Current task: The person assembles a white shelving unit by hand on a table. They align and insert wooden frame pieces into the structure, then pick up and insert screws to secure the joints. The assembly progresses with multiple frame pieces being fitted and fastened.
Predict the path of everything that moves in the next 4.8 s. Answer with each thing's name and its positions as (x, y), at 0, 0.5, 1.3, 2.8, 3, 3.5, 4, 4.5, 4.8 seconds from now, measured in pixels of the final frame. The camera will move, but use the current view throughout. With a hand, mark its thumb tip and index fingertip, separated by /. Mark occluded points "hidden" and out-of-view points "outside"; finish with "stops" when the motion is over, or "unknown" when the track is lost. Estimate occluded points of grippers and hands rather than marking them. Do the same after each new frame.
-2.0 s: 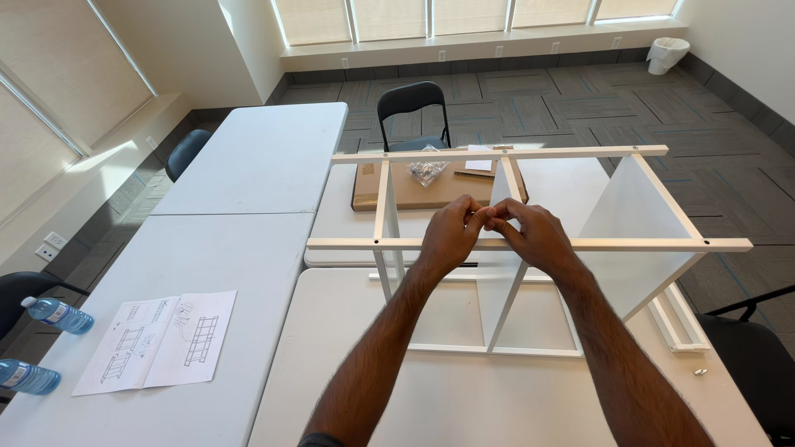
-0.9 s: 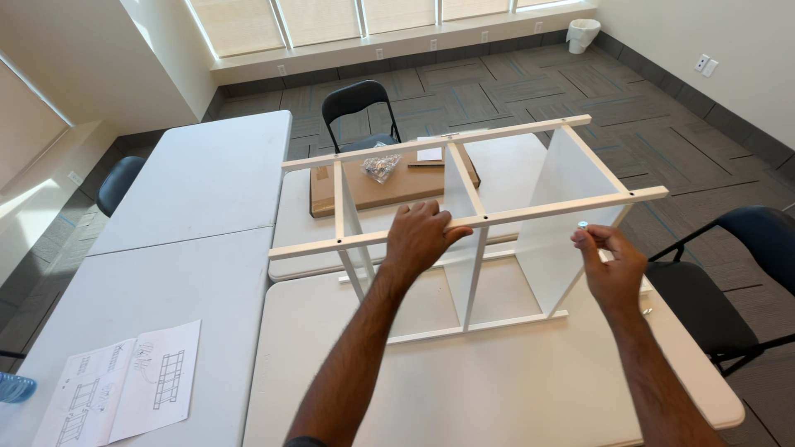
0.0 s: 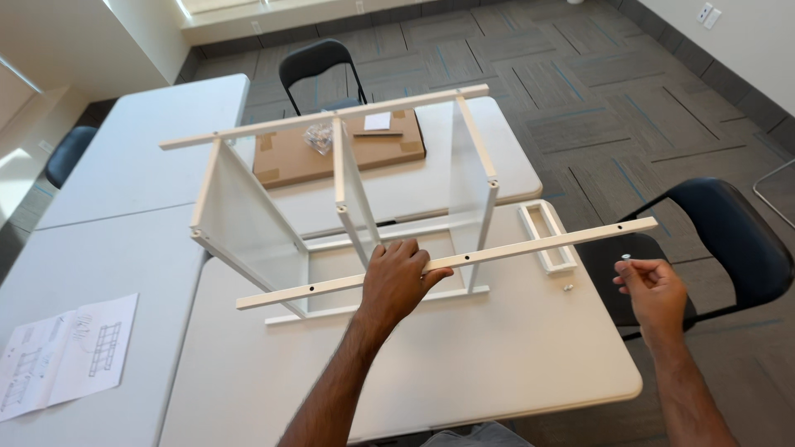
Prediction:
long white rail with holes: (445, 262) (483, 279) (481, 287) (462, 316) (466, 309) (526, 286) (563, 211) (543, 214) (541, 211)
small silver screw: (626, 258) (599, 292) hidden (568, 286) stops
left hand: (450, 272)/(417, 272) (480, 290)/(457, 292) (471, 307)/(451, 310) (462, 318)/(441, 322) (461, 319)/(440, 323) (509, 311)/(496, 310) (555, 253)/(544, 262) (568, 236)/(568, 228) (552, 127)/(556, 129)
right hand: (618, 267)/(626, 265) (596, 296)/(602, 293) (566, 306)/(570, 303) (578, 294)/(577, 293) (601, 269)/(589, 270) (581, 293)/(553, 294) (538, 345)/(533, 332) (561, 329)/(559, 326) (556, 304)/(554, 306)

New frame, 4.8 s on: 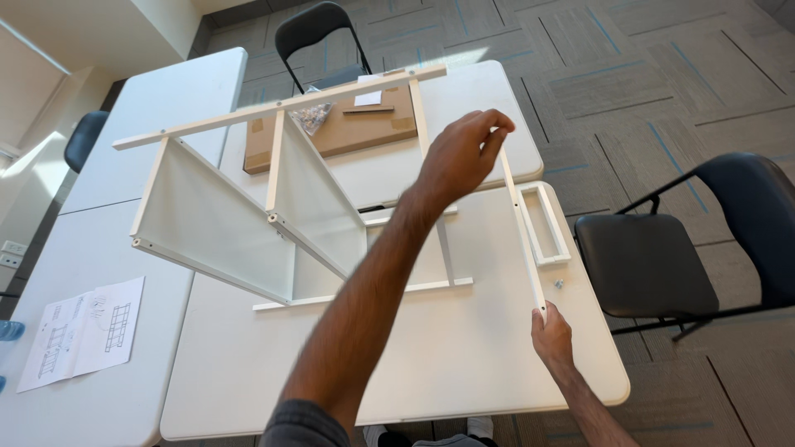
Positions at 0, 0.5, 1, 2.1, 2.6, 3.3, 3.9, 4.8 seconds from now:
long white rail with holes: (518, 211) (503, 205) (503, 206) (507, 210) (508, 219) (496, 250) stops
silver hex key: hidden (478, 133) (473, 139) (475, 142) (471, 145) (461, 186) (449, 233) (371, 184)
left hand: (502, 130)/(510, 132) (483, 135)/(486, 137) (481, 137)/(482, 142) (488, 144)/(484, 148) (478, 148)/(479, 151) (476, 122)/(475, 132) (442, 205)/(467, 210) (368, 175)/(388, 178)
right hand: (537, 309)/(538, 309) (528, 290)/(533, 287) (525, 286)/(532, 282) (534, 313)/(537, 293) (532, 346)/(531, 322) (528, 309)/(528, 288) (456, 251)/(465, 221) (370, 186)/(365, 178)

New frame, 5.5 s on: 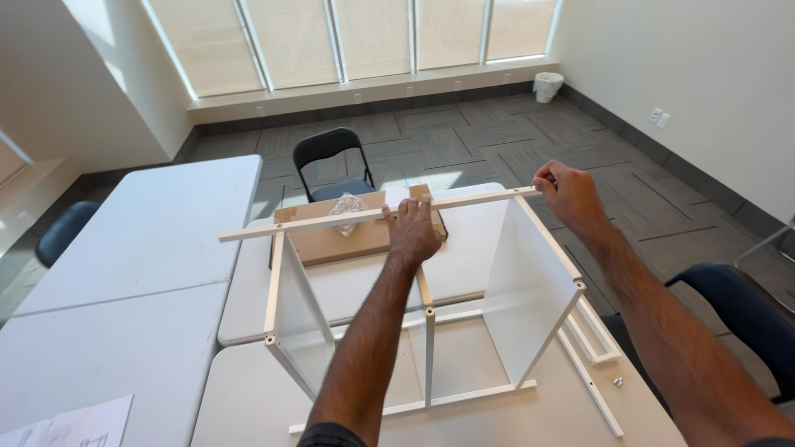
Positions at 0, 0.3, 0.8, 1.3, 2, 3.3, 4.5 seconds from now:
silver hex key: (534, 185) (516, 188) (518, 192) (517, 190) (517, 192) hidden hidden
right hand: (535, 181)/(537, 180) (519, 182)/(518, 184) (521, 185)/(520, 186) (522, 182)/(518, 189) (524, 185)/(519, 190) (509, 179)/(512, 172) (512, 185)/(493, 160)

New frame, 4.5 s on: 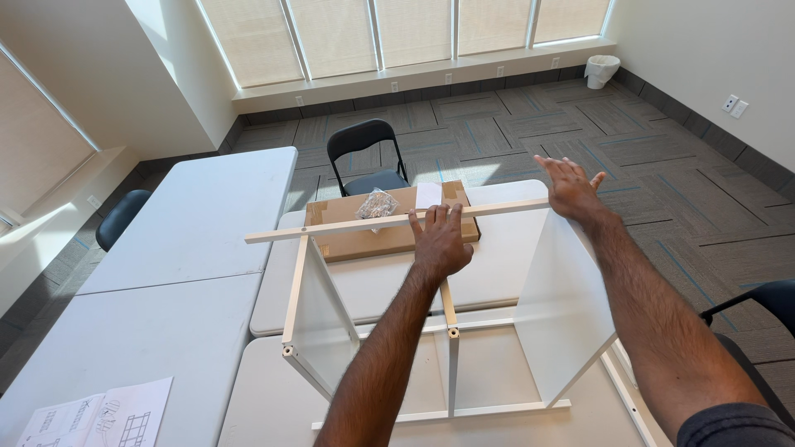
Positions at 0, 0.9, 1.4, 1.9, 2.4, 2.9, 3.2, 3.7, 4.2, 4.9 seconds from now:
right hand: (557, 187)/(536, 158) (563, 184)/(552, 148) (563, 188)/(539, 147) (539, 182)/(529, 154) (522, 187)/(520, 189) (549, 210)/(539, 171) (531, 195)/(560, 171) (556, 165)/(585, 160) (538, 149)/(570, 145) (499, 170)/(529, 151)

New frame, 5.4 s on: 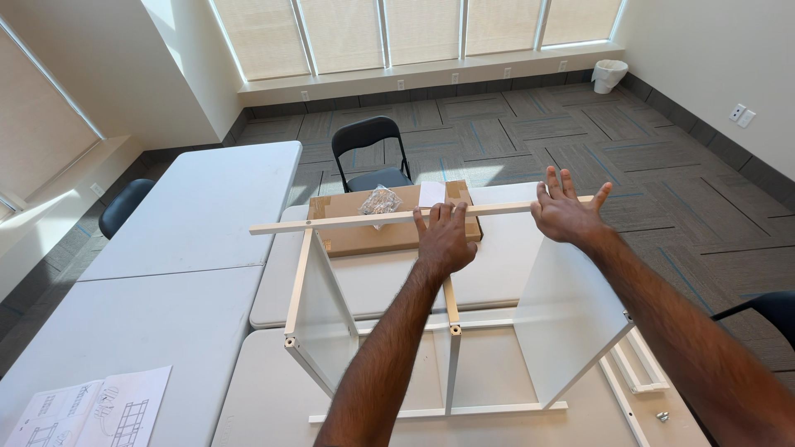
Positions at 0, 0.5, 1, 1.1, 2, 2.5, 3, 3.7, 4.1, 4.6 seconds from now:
right hand: (534, 200)/(541, 185) (553, 210)/(562, 184) (566, 199)/(579, 189) (572, 198)/(580, 184) (579, 174)/(588, 193) (566, 178)/(569, 179) (537, 196)/(542, 194) (572, 214)/(562, 198) (582, 213)/(573, 192) (559, 190)/(586, 177)

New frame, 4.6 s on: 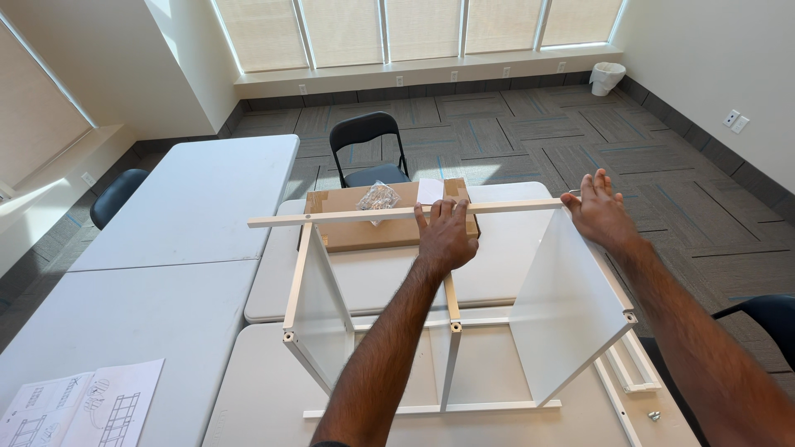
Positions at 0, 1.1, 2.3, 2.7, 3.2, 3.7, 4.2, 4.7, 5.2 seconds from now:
right hand: (562, 191)/(588, 179) (519, 202)/(547, 183) (552, 207)/(589, 189) (547, 182)/(582, 174) (529, 177)/(557, 171) (510, 201)/(536, 181) (542, 217)/(553, 205) (587, 207)/(583, 202) (590, 196)/(588, 183)

